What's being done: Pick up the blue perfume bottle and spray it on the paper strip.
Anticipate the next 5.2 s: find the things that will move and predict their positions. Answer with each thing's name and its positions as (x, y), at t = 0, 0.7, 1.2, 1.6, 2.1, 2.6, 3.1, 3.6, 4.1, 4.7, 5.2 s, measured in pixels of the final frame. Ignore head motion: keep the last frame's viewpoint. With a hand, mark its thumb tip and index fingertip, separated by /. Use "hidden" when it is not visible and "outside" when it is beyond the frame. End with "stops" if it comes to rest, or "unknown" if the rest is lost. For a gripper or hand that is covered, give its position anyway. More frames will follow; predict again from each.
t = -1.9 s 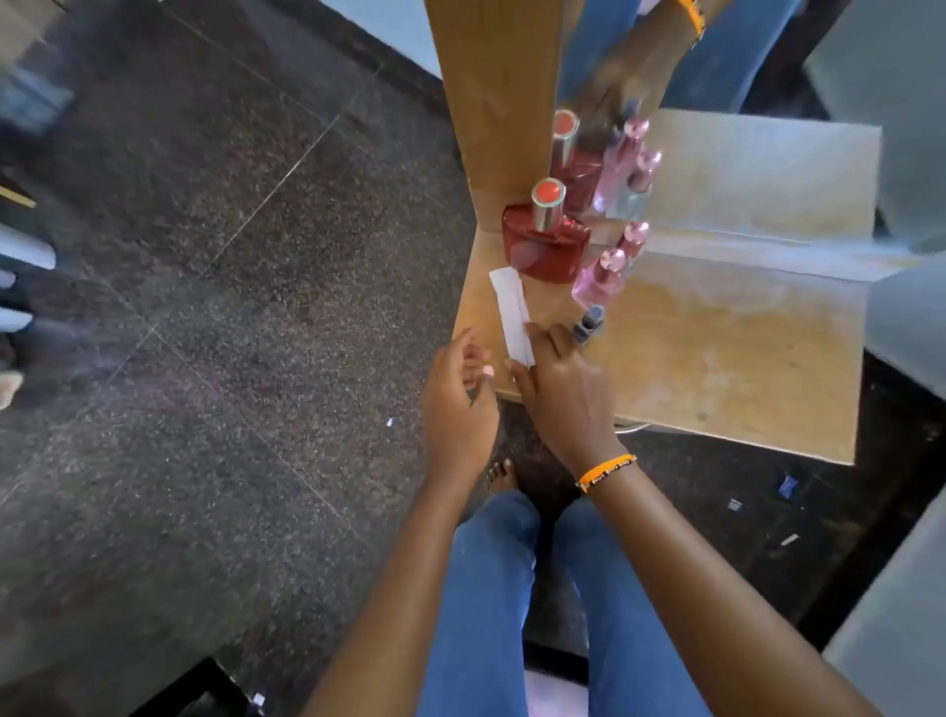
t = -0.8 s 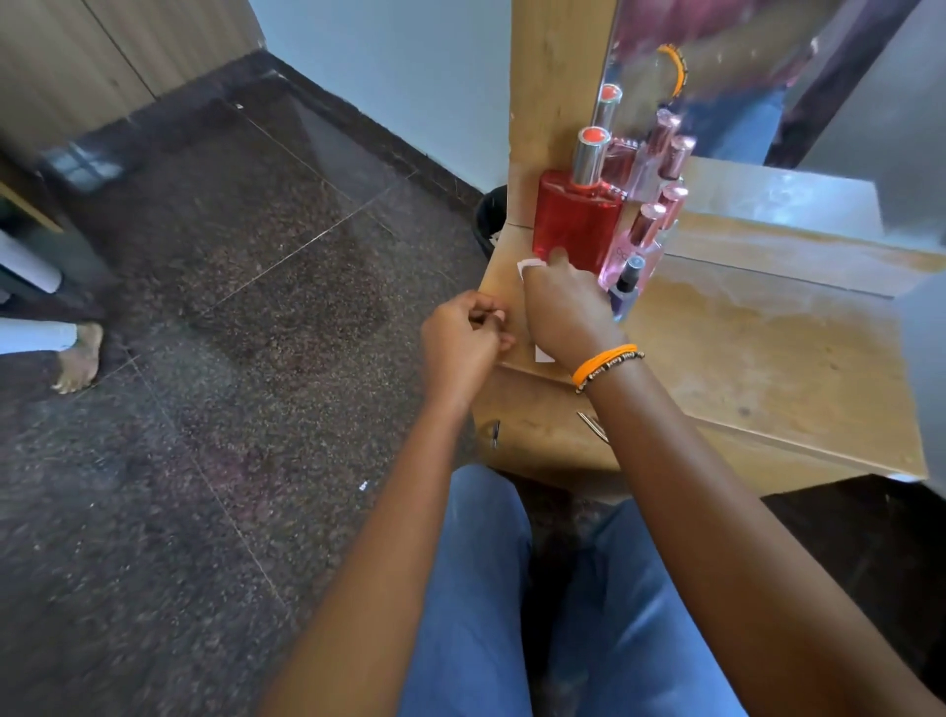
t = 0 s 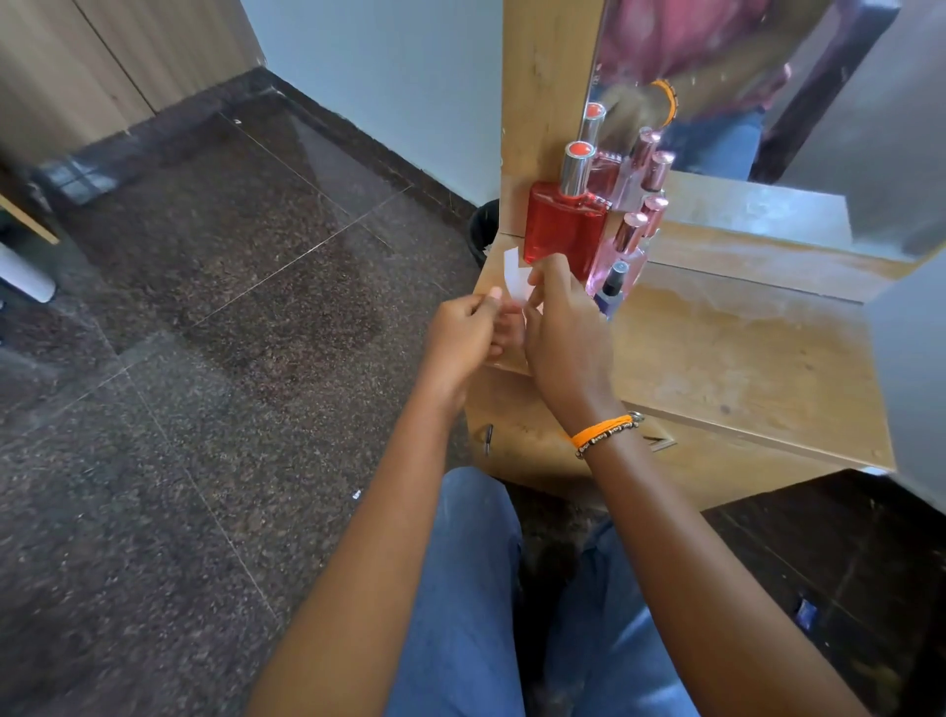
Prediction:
small blue perfume bottle: (610, 290) (610, 290) (611, 305) (639, 323) (634, 334) (650, 332) (717, 344) (723, 349) (702, 366) (683, 364) (696, 363)
white paper strip: (517, 285) (563, 346) (566, 340) (599, 352) (606, 324) (625, 364) (638, 388) (668, 362) (705, 340) stops
small clear perfume cap: (619, 271) (619, 271) (621, 277) (662, 289) (666, 299) (679, 289) (754, 298) (754, 303) (731, 313) (710, 307) (723, 307)
left hand: (495, 288)/(526, 305) (569, 316)/(570, 327) (555, 329)/(561, 317) (632, 364)/(620, 326) (628, 356)/(615, 332) (634, 355)/(641, 341) (637, 365)/(648, 337) (660, 311)/(677, 294) (714, 319)/(726, 371) (688, 313)/(716, 346) (694, 321)/(739, 331)
right hand: (534, 297)/(536, 282) (609, 329)/(633, 321) (605, 320)/(619, 309) (627, 337)/(642, 330) (640, 295)/(654, 296) (658, 295)/(652, 283) (727, 308)/(715, 295) (730, 317)/(727, 298) (722, 314)/(710, 309) (706, 303)/(690, 308) (722, 307)/(696, 296)

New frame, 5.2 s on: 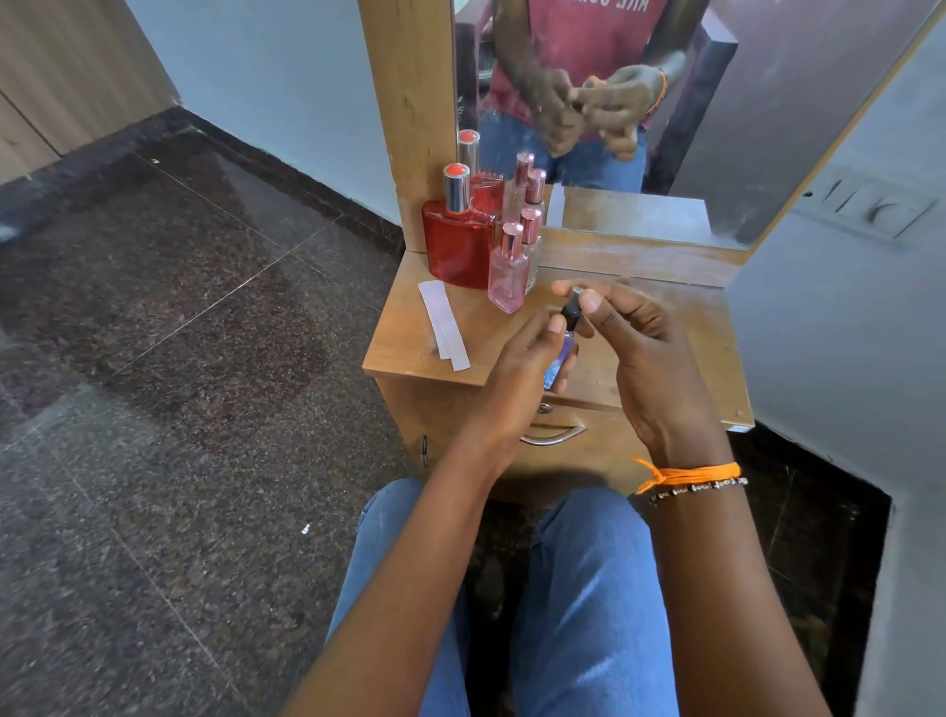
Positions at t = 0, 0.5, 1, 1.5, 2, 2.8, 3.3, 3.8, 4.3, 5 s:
small blue perfume bottle: (562, 346) (566, 345) (565, 356) (562, 362) (600, 347) (593, 341) (602, 348) (591, 357) (580, 354) (578, 348)
white paper strip: (547, 322) (547, 322) (547, 322) (547, 322) (547, 322) (547, 374) (565, 359) (545, 399) (536, 399) (542, 393)
small clear perfume cap: (576, 296) (568, 306) (604, 343) (610, 357) hidden hidden hidden hidden hidden hidden
left hand: (561, 311)/(597, 315) (568, 316)/(594, 331) (576, 340)/(606, 345) (576, 354)/(573, 307) (531, 332)/(541, 312) (536, 348)/(541, 328) (548, 341)/(545, 332) (538, 354)/(542, 328) (541, 358)/(541, 344) (545, 348)/(543, 335)
right hand: (578, 296)/(554, 288) (570, 306)/(557, 315) (599, 346)/(600, 351) (614, 351)/(619, 298) (580, 376)/(610, 301) (579, 371)/(604, 297) (580, 367)/(594, 303) (580, 369)/(574, 310) (580, 368)/(550, 311) (573, 352)/(549, 309)

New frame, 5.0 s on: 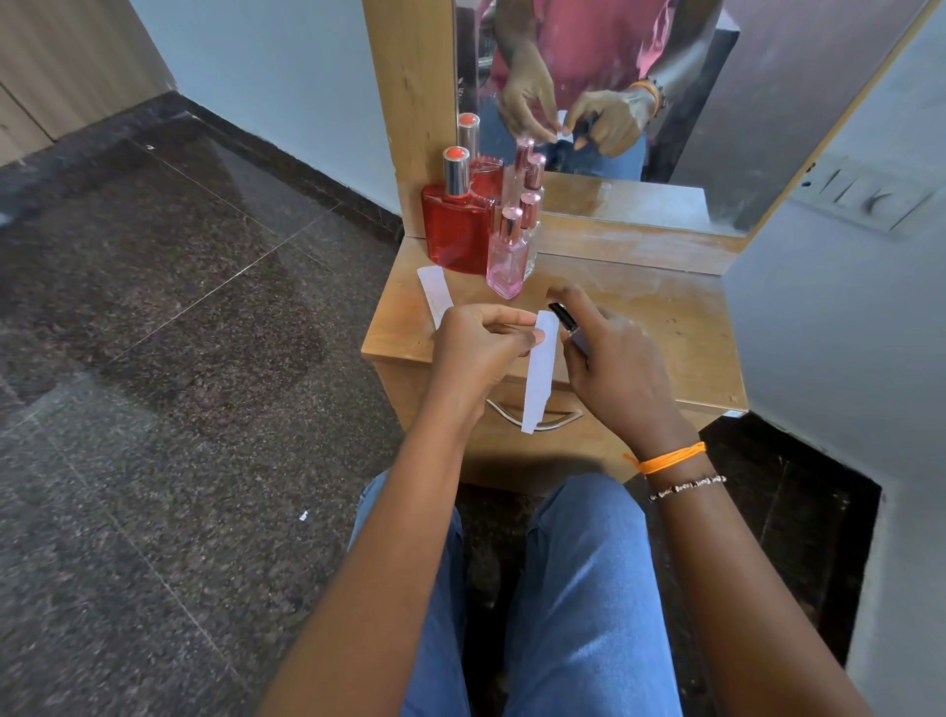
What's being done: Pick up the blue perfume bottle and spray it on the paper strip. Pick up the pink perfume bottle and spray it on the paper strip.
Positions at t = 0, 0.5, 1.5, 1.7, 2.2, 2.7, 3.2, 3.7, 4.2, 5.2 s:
small blue perfume bottle: (575, 333) (573, 335) (618, 338) (618, 341) (618, 320) (565, 326) (569, 329) (579, 324) (579, 297) (563, 274)
white paper strip: (540, 371) (538, 373) (559, 338) stops
small clear perfume cap: hidden hidden hidden hidden hidden (595, 355) (590, 289) (592, 282) (603, 266) (573, 248)
left hand: (542, 332)/(540, 319) (540, 335)/(536, 320) (555, 308)/(550, 307) (556, 303)/(549, 308) (597, 353)/(611, 327) (557, 346)/(567, 320) (559, 345)/(569, 318) (566, 345)/(575, 319) (564, 329)/(554, 292) (543, 355)/(549, 330)
right hand: (571, 337)/(547, 293) (567, 339)/(547, 300) (602, 341)/(603, 290) (595, 339)/(614, 290) (602, 308)/(627, 257) (606, 357)/(581, 344) (587, 298)/(589, 275) (571, 320)/(588, 263) (576, 304)/(623, 228) (567, 293)/(594, 220)

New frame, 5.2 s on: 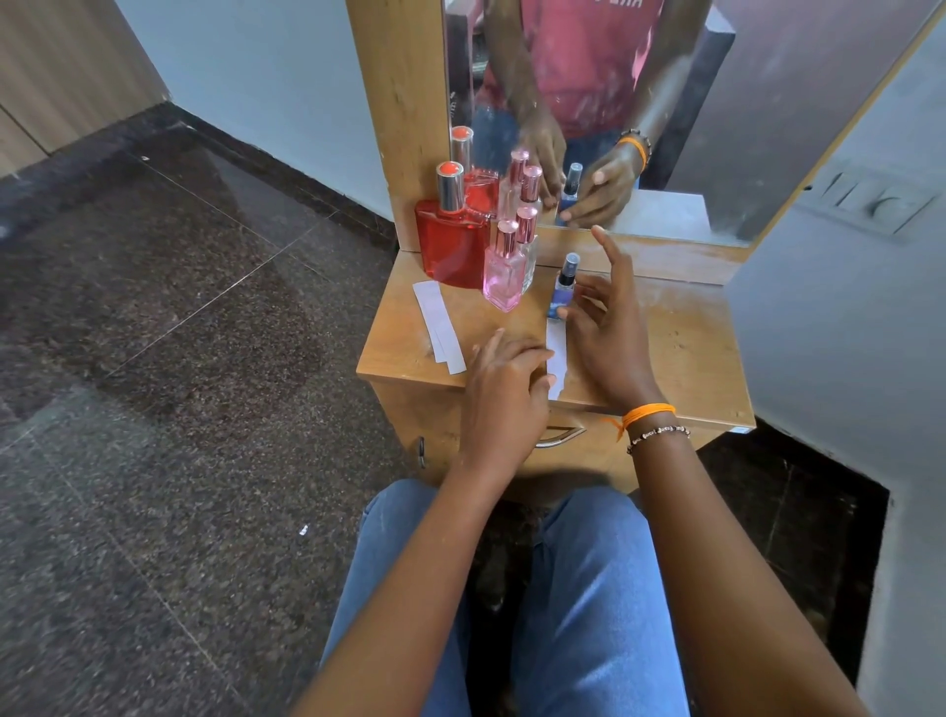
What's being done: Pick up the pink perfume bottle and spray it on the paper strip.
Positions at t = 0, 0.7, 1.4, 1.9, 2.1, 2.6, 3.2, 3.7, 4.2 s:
pink perfume bottle: (503, 275) (503, 275) (503, 275) (503, 275) (503, 275) (503, 275) (502, 280) (512, 305) (574, 342)
white paper strip: (436, 322) (436, 322) (424, 313) (533, 340) (592, 362) (612, 352) stops
metallic pink perfume cap: (507, 237) (507, 237) (507, 237) (507, 237) (507, 237) (507, 237) (512, 240) (616, 265) (682, 366)
left hand: (543, 372)/(549, 346) (441, 341)/(415, 322) (442, 348)/(420, 312) (506, 349)/(499, 323) (532, 360)/(535, 340) (519, 318)/(501, 287) (514, 290)/(498, 272) (524, 325)/(506, 279) (596, 359)/(570, 326)
right hand: (566, 308)/(593, 234) (453, 314)/(437, 287) (442, 321)/(436, 293) (542, 319)/(559, 316) (600, 351)/(601, 337) (570, 301)/(558, 284) (511, 255)/(507, 236) (616, 270)/(612, 235) (640, 338)/(663, 291)

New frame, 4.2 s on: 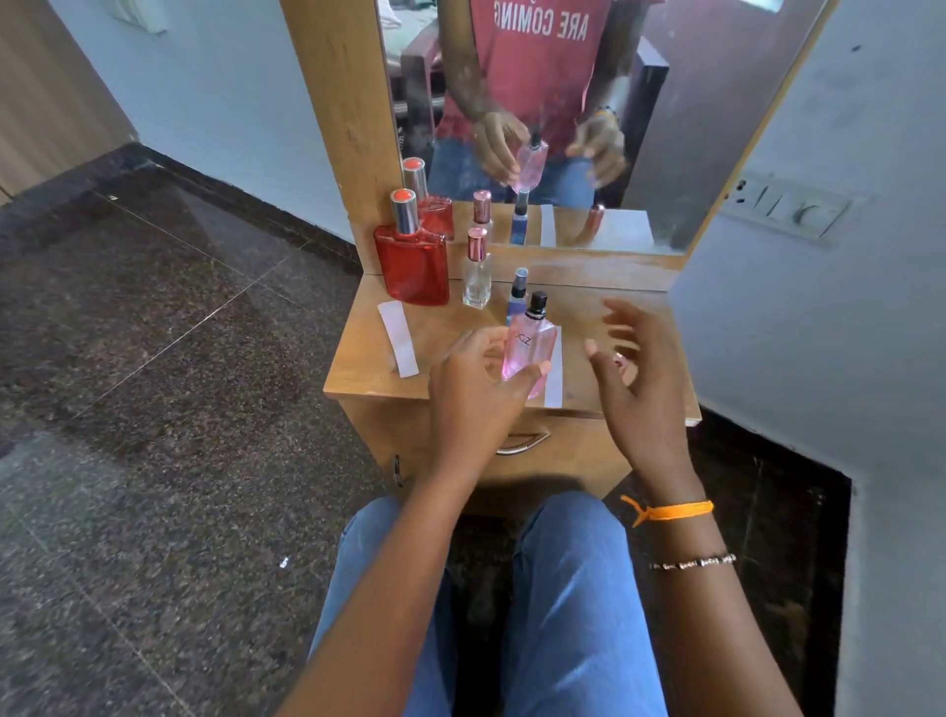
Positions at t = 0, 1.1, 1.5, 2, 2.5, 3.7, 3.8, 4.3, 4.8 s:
pink perfume bottle: (528, 349) (610, 355) (615, 362) (623, 372) (601, 393) (596, 397) (601, 398) (583, 364) (594, 355)
white paper strip: (554, 370) (565, 380) (570, 367) (576, 380) (539, 383) (524, 381) (523, 381) (520, 389) (518, 389)
left hand: (547, 363)/(522, 334) (555, 360)/(548, 341) (555, 370)/(552, 338) (558, 355)/(542, 324) (545, 349)/(541, 338) (535, 345)/(529, 328) (533, 346)/(528, 330) (534, 357)/(533, 337) (532, 356)/(527, 336)
right hand: (584, 341)/(601, 297) (596, 357)/(621, 293) (593, 366)/(608, 305) (598, 367)/(624, 313) (600, 368)/(593, 325) (607, 352)/(576, 313) (613, 355)/(579, 316) (553, 381)/(545, 315) (564, 376)/(559, 307)

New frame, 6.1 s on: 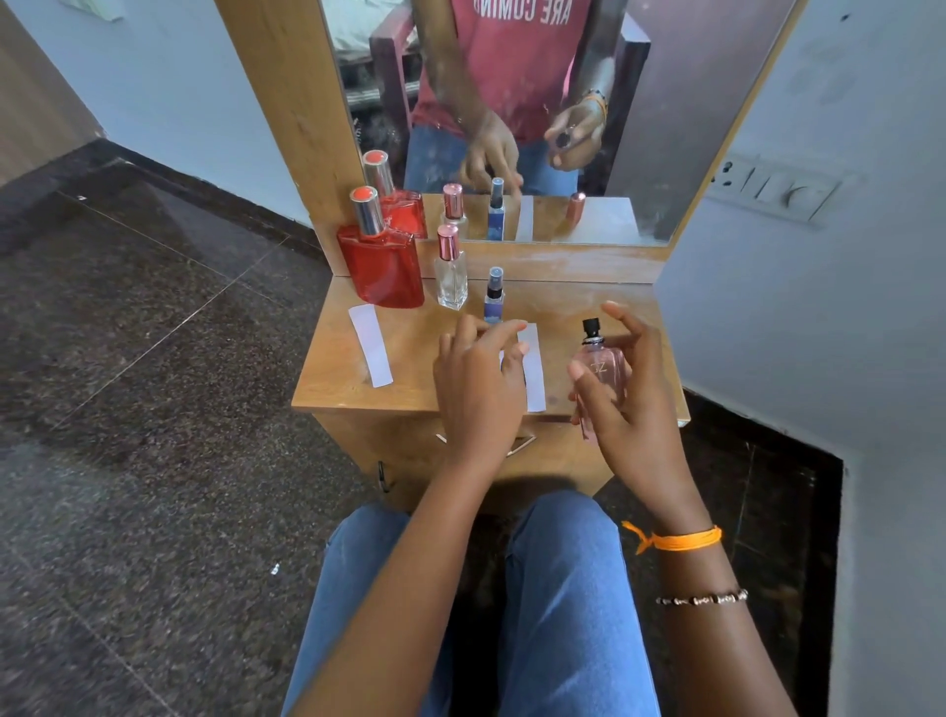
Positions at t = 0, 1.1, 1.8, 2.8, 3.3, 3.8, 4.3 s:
pink perfume bottle: (600, 378) (537, 364) (551, 365) (554, 362) (550, 363) (559, 310) (535, 303)
metallic pink perfume cap: hidden (603, 287) (567, 305) (575, 310) (567, 306) (580, 265) (546, 267)
left hand: (518, 340)/(521, 317) (522, 382)/(523, 361) (538, 380)/(552, 363) (541, 377)/(546, 358) (538, 381)/(542, 367) (533, 378)/(520, 329) (495, 377)/(501, 352)
right hand: (574, 364)/(605, 305) (589, 296)/(614, 273) (539, 348)/(567, 283) (567, 314)/(568, 276) (553, 316)/(572, 279) (560, 322)/(560, 284) (544, 317)/(533, 286)

